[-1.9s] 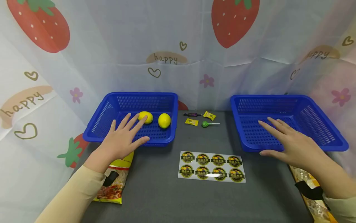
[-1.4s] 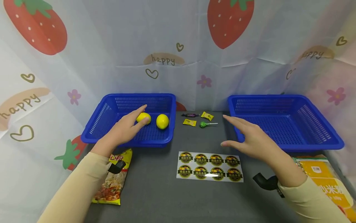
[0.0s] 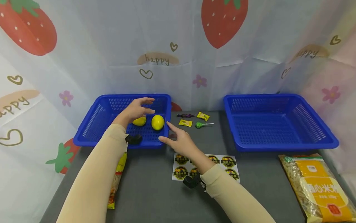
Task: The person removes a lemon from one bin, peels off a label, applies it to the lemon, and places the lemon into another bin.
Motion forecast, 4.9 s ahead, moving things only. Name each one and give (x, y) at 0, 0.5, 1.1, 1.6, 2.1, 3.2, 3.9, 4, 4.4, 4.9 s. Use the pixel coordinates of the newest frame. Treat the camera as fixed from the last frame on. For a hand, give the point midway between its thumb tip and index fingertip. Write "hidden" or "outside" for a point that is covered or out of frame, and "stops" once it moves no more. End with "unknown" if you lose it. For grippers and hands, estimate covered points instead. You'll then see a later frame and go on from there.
yellow lemon: (157, 123) (157, 123) (158, 123) (155, 117) (153, 112) (178, 131) (197, 138) stops
left hand: (154, 106) (160, 115) (160, 120) (159, 115) (156, 110) (178, 127) (189, 134) stops
right hand: (162, 127) (164, 127) (164, 127) (164, 127) (163, 127) (179, 130) (197, 134) stops

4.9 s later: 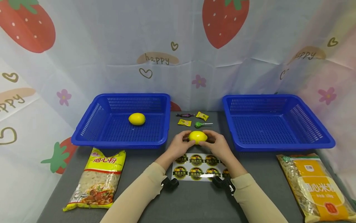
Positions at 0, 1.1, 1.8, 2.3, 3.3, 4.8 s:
round black and gold label: (181, 159) (181, 159) (181, 159) (181, 159) (187, 158) (186, 167)
left hand: (190, 133) (190, 136) (189, 136) (185, 143) (185, 152) (183, 162)
right hand: (197, 134) (198, 135) (198, 135) (202, 142) (201, 158) (196, 152)

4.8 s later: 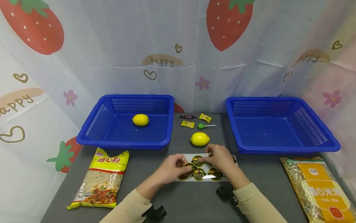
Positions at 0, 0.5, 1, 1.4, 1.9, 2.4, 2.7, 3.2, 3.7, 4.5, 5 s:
yellow lemon: (200, 139) (200, 139) (200, 140) (199, 139) (199, 150) (197, 153) stops
round black and gold label: (189, 168) (187, 170) (187, 169) (188, 164) (187, 157) (187, 156) (188, 156) (189, 155) (191, 157) (194, 157) (197, 155)
left hand: (186, 164) (185, 166) (186, 163) (188, 160) (188, 153) (188, 151) (189, 151) (188, 151) (188, 153) (188, 152) (190, 150)
right hand: (199, 154) (201, 150) (194, 135) (192, 136) (194, 140) (192, 145) (194, 145) stops

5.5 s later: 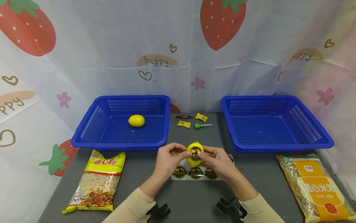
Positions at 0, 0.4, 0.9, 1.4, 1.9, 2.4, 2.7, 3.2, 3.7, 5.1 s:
yellow lemon: (195, 154) (196, 155) (197, 152) (197, 151) (198, 152) (201, 150) (210, 146) (235, 132) (245, 135) (282, 142)
round black and gold label: (195, 154) (196, 155) (197, 153) (198, 156) (199, 157) (203, 154) (213, 146) (238, 130) (252, 131) hidden
left hand: (186, 149) (186, 149) (191, 148) (191, 147) (192, 148) (195, 145) (204, 141) (227, 129) (233, 130) (223, 147)
right hand: (193, 147) (195, 146) (197, 142) (210, 134) (269, 118) (309, 125) (301, 132) (305, 131) (306, 132) (242, 125)

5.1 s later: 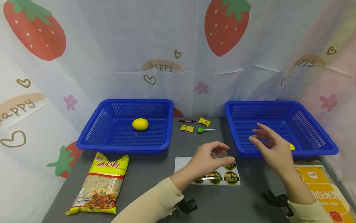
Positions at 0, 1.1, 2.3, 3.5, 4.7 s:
yellow lemon: (140, 125) (140, 125) (140, 125) (150, 116) (191, 143)
left hand: (227, 151) (161, 114) (145, 115) (152, 113) (187, 141)
right hand: (245, 129) (174, 135) (165, 135) (166, 135) (191, 139)

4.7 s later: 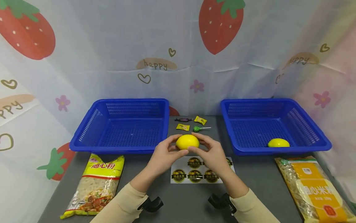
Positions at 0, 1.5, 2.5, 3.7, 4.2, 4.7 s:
yellow lemon: (187, 142) (196, 145) (195, 142) stops
white sheet of round labels: (203, 170) (203, 170) (203, 170) (203, 170) (207, 171) (211, 170)
left hand: (183, 140) (190, 142) (191, 140) (182, 149) (180, 153) (183, 159)
right hand: (187, 138) (196, 137) (193, 136) (202, 147) (202, 159) (204, 154)

